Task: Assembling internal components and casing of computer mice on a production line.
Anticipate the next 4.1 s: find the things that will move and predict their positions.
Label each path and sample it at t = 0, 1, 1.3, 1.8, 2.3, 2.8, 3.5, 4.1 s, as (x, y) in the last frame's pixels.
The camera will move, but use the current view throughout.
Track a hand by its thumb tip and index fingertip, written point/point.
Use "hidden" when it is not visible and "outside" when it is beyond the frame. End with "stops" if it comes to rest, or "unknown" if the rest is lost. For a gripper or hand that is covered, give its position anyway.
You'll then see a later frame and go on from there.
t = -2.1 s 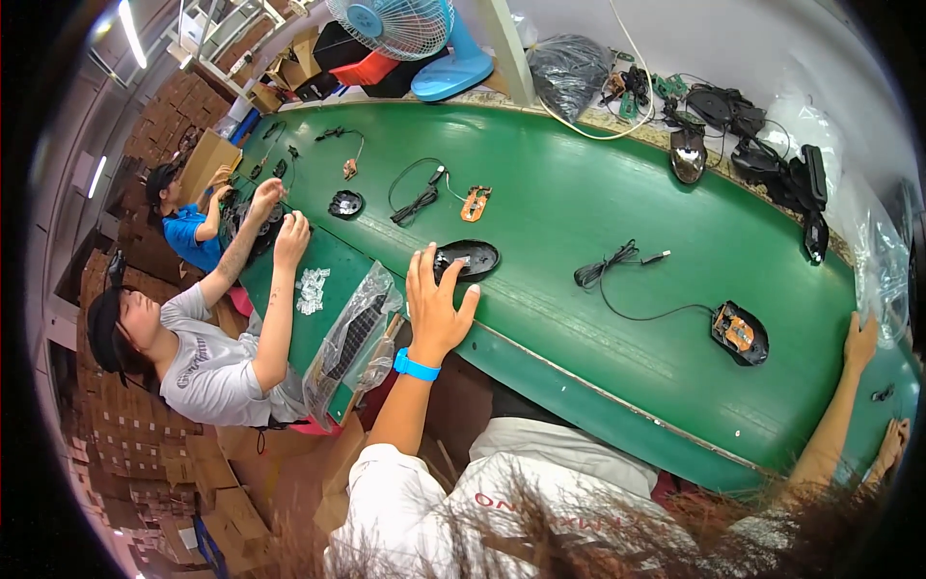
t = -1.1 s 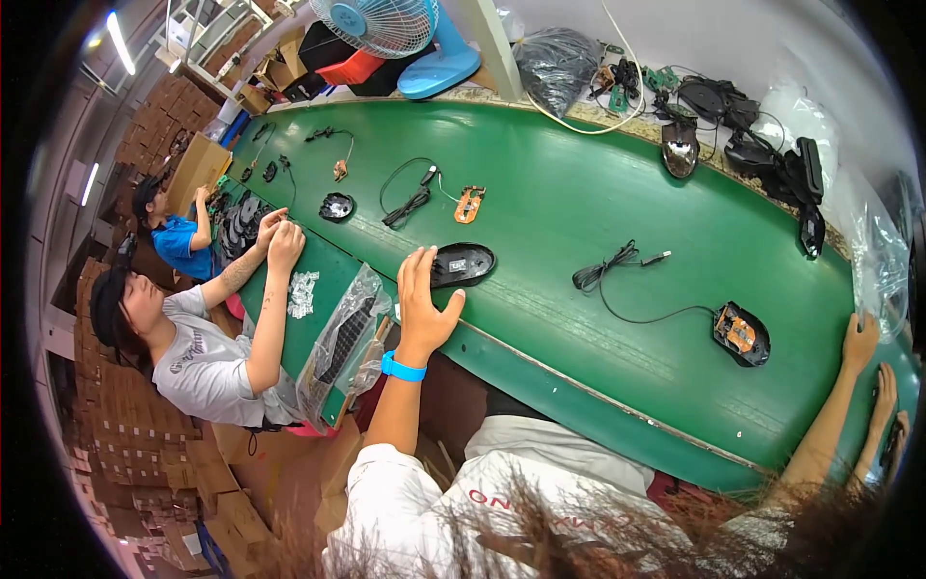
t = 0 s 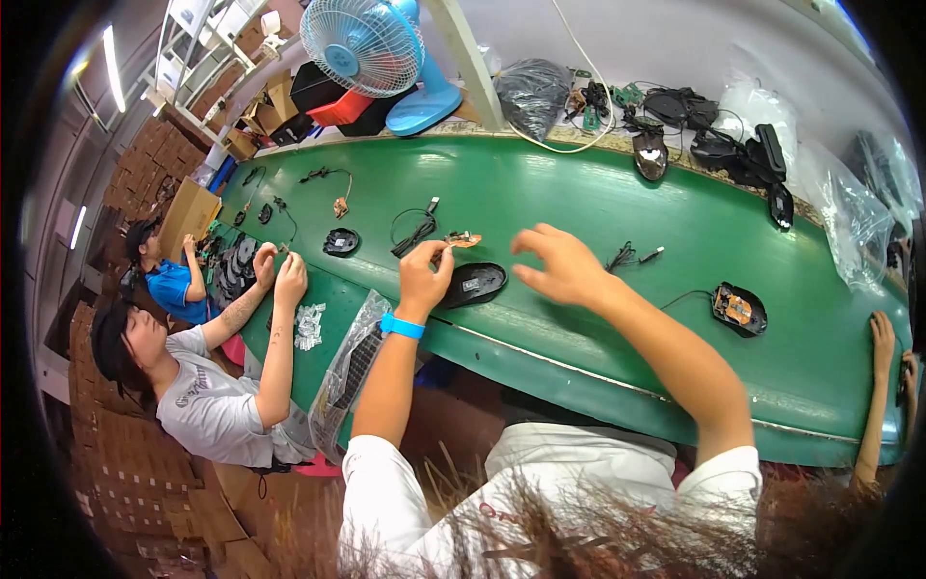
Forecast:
black mouse bottom shell: (473, 284) (483, 291) (543, 314) (582, 323) (579, 325) (579, 325) (579, 325) (587, 330)
orange circuit board with USB cable: (462, 240) (516, 266) (556, 267) (593, 271) (598, 288) (598, 319) (602, 316) (606, 317)
left hand: (449, 252)/(449, 249) (480, 318)/(464, 273) (531, 334)/(533, 287) (552, 348)/(556, 312) (518, 323)/(522, 316) (532, 327)/(536, 320) (536, 330)/(546, 322) (555, 362)/(575, 340)
right hand: (519, 273)/(519, 250) (523, 282)/(521, 259) (564, 286)/(564, 261) (598, 293)/(595, 265) (606, 309)/(606, 281) (608, 340)/(607, 314) (609, 337)/(609, 309) (613, 332)/(609, 316)

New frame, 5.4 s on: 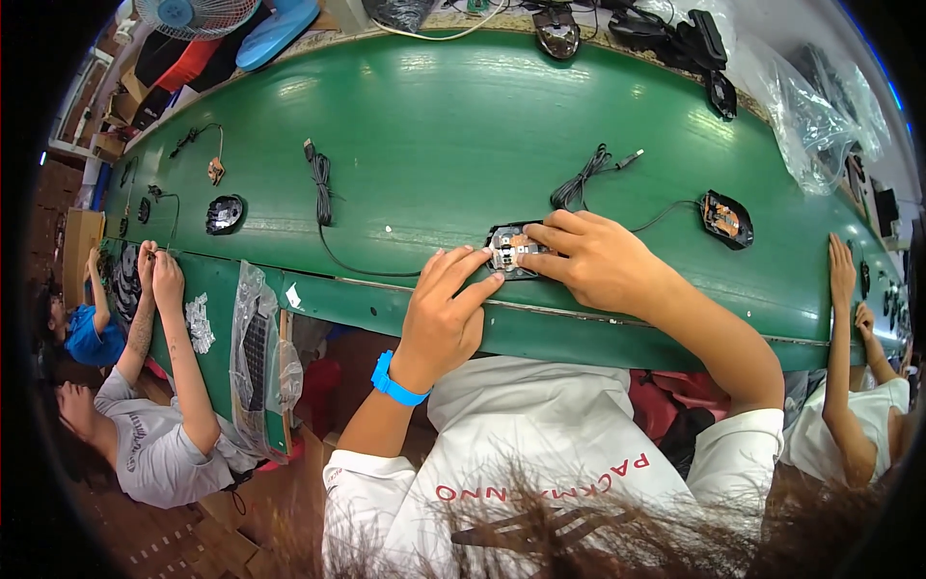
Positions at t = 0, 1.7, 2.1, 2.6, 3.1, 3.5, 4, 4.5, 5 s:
black mouse bottom shell: (521, 250) (552, 253) (555, 252) (560, 253) (566, 253) (570, 258) (584, 248) (607, 217) (609, 215)
orange circuit board with USB cable: (519, 249) (549, 253) (553, 252) (558, 253) (566, 253) (570, 258) (583, 250) (605, 216) (607, 214)
left hand: (472, 299)/(497, 278) (501, 289)/(539, 265) (504, 289)/(544, 265) (511, 295)/(548, 271) (521, 294)/(552, 271) (526, 294)/(557, 275) (533, 278)/(561, 262) (556, 239)/(584, 224) (557, 244)/(588, 226)
right hand: (554, 270)/(524, 255) (589, 284)/(566, 257) (574, 298)/(560, 274) (578, 298)/(572, 277) (591, 295)/(585, 277) (591, 301)/(582, 281) (603, 283)/(592, 270) (634, 237)/(628, 229) (628, 247)/(615, 231)

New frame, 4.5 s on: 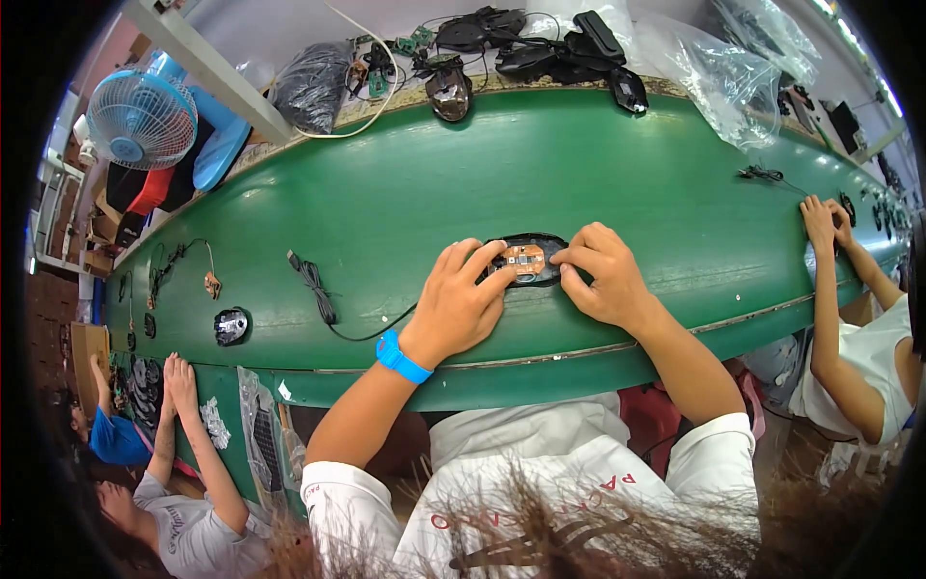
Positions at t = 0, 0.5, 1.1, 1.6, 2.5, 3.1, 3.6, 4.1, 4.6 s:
black mouse bottom shell: (528, 261) (530, 259) (535, 257) (571, 266) stops
orange circuit board with USB cable: (525, 261) (527, 259) (533, 258) (563, 266) stops
left hand: (495, 292)/(515, 271) (497, 296)/(519, 271) (498, 298)/(515, 277) (566, 464)/(562, 453) (554, 469)/(560, 465) (581, 443)/(567, 441) (577, 433)/(565, 429) (595, 442)/(588, 433) (601, 440)/(597, 429)
right hand: (568, 267)/(559, 262) (566, 278)/(546, 268) (575, 268)/(559, 258) (526, 415)/(532, 404) (523, 437)/(532, 424) (534, 420)/(541, 410) (526, 418)/(532, 405) (508, 422)/(510, 409) (506, 418)/(504, 406)

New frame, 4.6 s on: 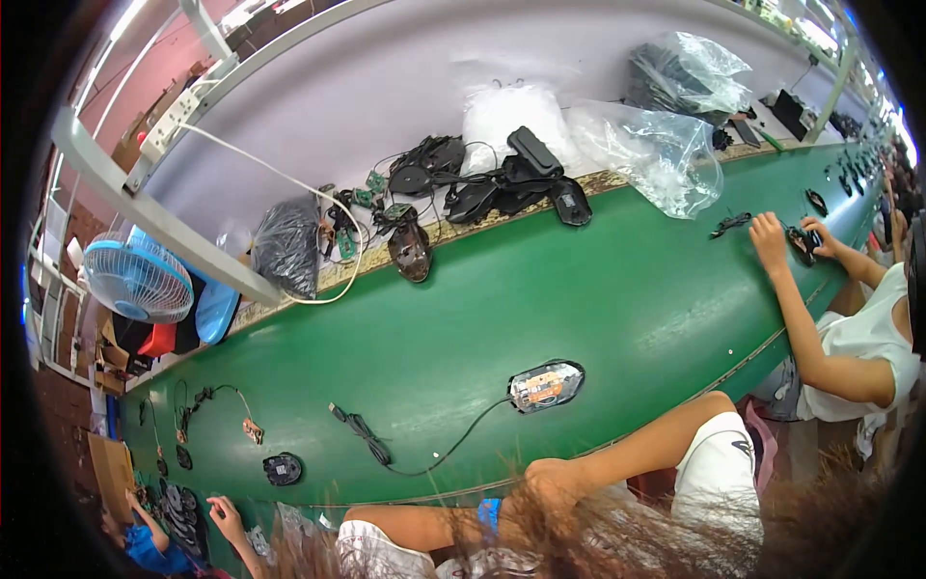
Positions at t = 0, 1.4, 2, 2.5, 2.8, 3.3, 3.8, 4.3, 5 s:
black wired mouse: (470, 201) (470, 201) (470, 201) (454, 201) (447, 204) (463, 207) stops
left hand: (613, 510)/(607, 502) (543, 499)/(543, 488) (508, 366)/(505, 351) (459, 207)/(455, 181) (447, 205)/(443, 185) (360, 343)/(357, 328) (343, 356)/(335, 339) (349, 357)/(342, 341) (354, 357)/(350, 341)
right hand: (527, 513)/(523, 505) (518, 509)/(516, 503) (508, 510)/(506, 505) (505, 511)/(502, 503) (505, 509)/(504, 501) (509, 504)/(509, 494) (515, 500)/(517, 489) (519, 499)/(507, 490) (541, 510)/(473, 495)

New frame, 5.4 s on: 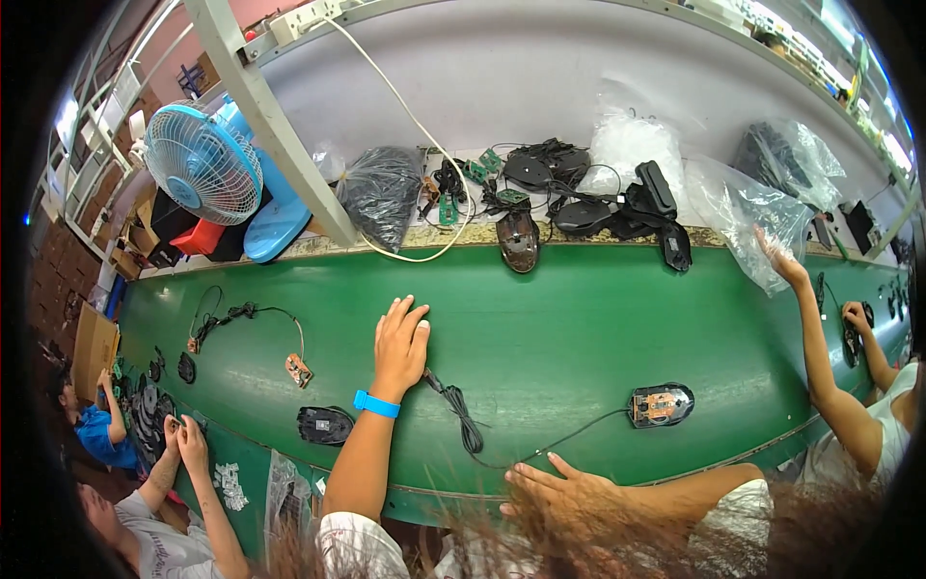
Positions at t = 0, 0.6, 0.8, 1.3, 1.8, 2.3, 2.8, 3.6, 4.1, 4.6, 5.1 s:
right hand: (561, 533)/(501, 508) (561, 533)/(503, 509) (557, 533)/(502, 508) (556, 535)/(505, 509) (516, 541)/(474, 518) (563, 530)/(511, 512) (564, 528)/(512, 509) (558, 529)/(511, 503) (532, 528)/(496, 505) stops

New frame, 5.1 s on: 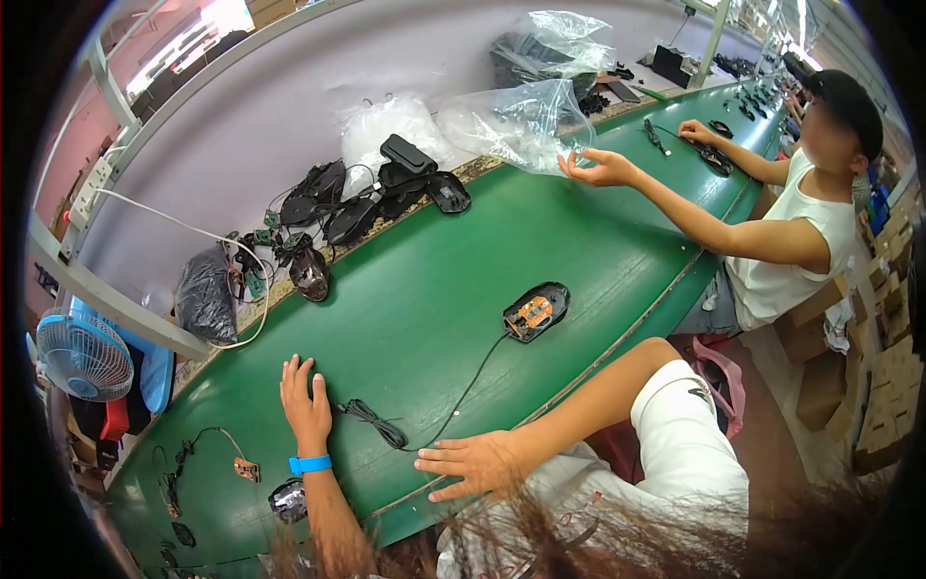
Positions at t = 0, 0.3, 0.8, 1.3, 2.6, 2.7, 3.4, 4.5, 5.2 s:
right hand: (491, 498)/(432, 495) (488, 499)/(433, 495) (489, 498)/(431, 496) (474, 484)/(443, 475) (528, 207)/(522, 203) (537, 208)/(532, 206) (554, 192)/(552, 167) (558, 190)/(553, 170) (573, 180)/(576, 176)

